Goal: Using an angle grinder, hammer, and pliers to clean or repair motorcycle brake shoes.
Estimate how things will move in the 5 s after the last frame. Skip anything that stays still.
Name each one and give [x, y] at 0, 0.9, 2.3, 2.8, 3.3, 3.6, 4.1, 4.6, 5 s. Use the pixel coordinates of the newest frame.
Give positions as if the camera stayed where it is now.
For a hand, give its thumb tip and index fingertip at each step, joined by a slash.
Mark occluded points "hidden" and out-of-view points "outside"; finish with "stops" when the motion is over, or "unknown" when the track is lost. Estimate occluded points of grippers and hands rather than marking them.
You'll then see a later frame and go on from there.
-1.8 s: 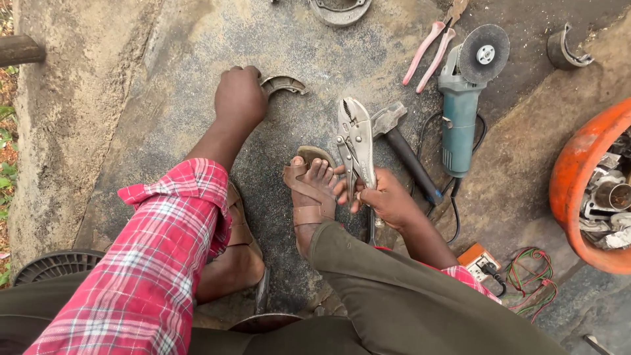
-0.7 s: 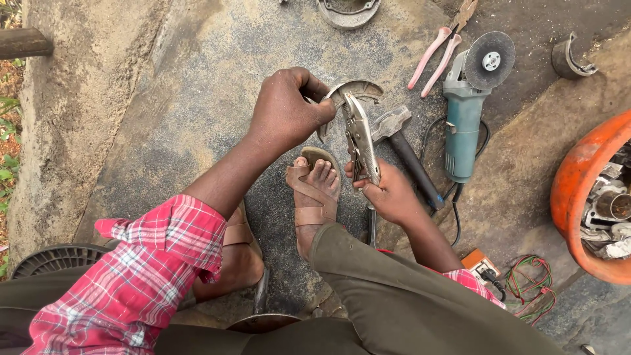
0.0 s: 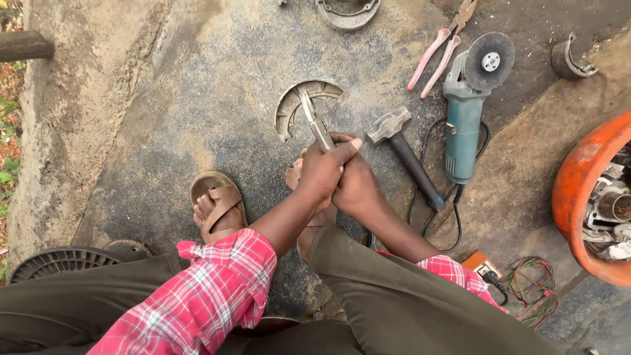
curved metal brake shoe: [297, 95] [268, 35] [278, 32] [270, 36] [297, 29] [286, 63] [286, 71] [305, 79] [300, 76]
silver locking pliers: [322, 135] [301, 99] [312, 81] [309, 80] [302, 88] [279, 103] [268, 111] stops
teal angle grinder: [467, 106] [467, 106] [467, 106] [467, 106] [467, 106] [467, 106] [467, 106] [470, 94] [473, 93]
left hand: [355, 141]/[353, 139] [337, 95]/[332, 98] [349, 89]/[342, 94] [346, 88]/[340, 88] [328, 98]/[320, 108] [286, 117]/[272, 102] [272, 127]/[261, 109] [267, 125]/[256, 107] [267, 127]/[257, 105]
right hand: [331, 174]/[332, 149] [340, 188]/[344, 167] [330, 173]/[328, 186] [324, 171]/[335, 182] [322, 184]/[327, 177] [340, 182]/[346, 171] [375, 179]/[382, 167] [450, 133]/[479, 114] [449, 121]/[478, 111]

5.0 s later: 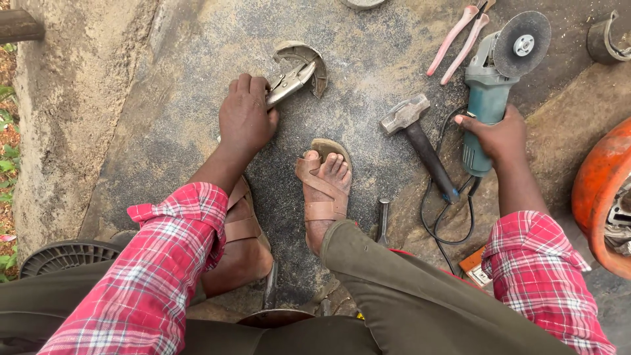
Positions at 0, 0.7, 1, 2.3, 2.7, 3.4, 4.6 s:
curved metal brake shoe: [309, 59] [297, 64] [297, 64] [297, 64] [297, 64] [313, 60] [314, 61]
silver locking pliers: [273, 97] [258, 106] [258, 106] [258, 106] [258, 106] [274, 103] [279, 104]
teal angle grinder: [492, 93] [485, 100] [439, 97] [447, 113] [408, 124] [373, 117] [375, 115]
left hand: [271, 113]/[262, 88] [442, 210]/[445, 163] [429, 198]/[442, 184] [432, 202]/[407, 160] [292, 161]/[269, 149] [244, 133]/[242, 106] [248, 165]/[257, 104]
right hand: [460, 119]/[489, 111] [473, 129]/[454, 105] [470, 102]/[432, 89] [436, 142]/[421, 124] [396, 150]/[411, 118] [379, 147]/[387, 116] [379, 144]/[390, 109]

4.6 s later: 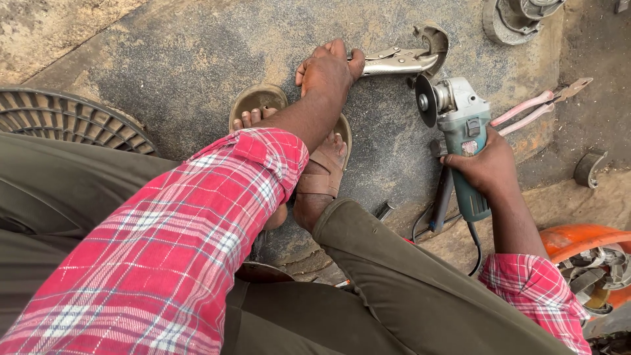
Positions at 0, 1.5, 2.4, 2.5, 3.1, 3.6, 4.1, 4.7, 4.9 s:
left hand: [309, 101]/[360, 48] [315, 105]/[360, 49] [320, 99]/[360, 48] [320, 101]/[360, 48] [322, 98]/[359, 48] [321, 100]/[359, 47] [323, 97]/[360, 47] stops

